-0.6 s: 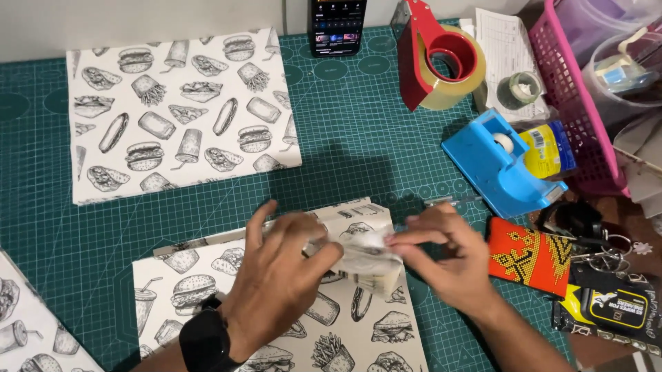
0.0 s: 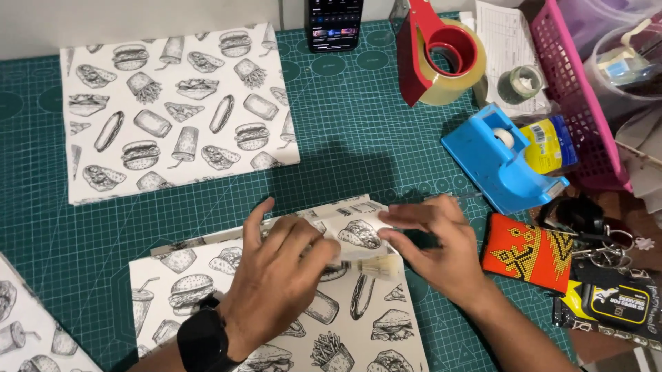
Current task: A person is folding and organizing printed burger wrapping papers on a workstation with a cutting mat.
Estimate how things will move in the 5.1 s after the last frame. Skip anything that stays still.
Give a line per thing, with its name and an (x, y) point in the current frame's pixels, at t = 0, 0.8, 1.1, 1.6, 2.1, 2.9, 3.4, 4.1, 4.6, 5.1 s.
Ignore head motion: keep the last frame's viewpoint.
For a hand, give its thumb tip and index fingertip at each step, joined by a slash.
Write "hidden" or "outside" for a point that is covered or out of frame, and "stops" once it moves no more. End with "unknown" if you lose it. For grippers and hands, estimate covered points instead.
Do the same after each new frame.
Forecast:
left hand: (298, 251)/(329, 249) (299, 249)/(328, 247) (307, 248)/(326, 246) (306, 250)/(329, 253) (301, 252)/(330, 249) (312, 250)/(332, 250) (312, 250)/(331, 252) (308, 248)/(334, 243) (307, 247)/(330, 245) (300, 249)/(329, 250)
right hand: (382, 238)/(395, 213) (383, 238)/(391, 210) (397, 240)/(399, 224) (392, 233)/(406, 205) (381, 238)/(396, 204) (399, 240)/(407, 221) (397, 240)/(404, 223) (382, 237)/(393, 212) (385, 234)/(394, 208) (392, 241)/(403, 226)

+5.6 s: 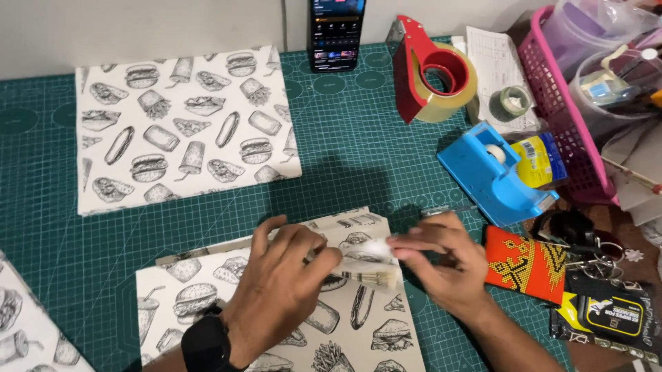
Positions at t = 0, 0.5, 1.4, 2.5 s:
left hand: (304, 259)/(332, 261) (304, 262)/(333, 261) (301, 265)/(330, 263) (320, 264)/(331, 264)
right hand: (393, 254)/(406, 236) (394, 256)/(408, 237) (382, 249)/(390, 227) (390, 261)/(398, 247)

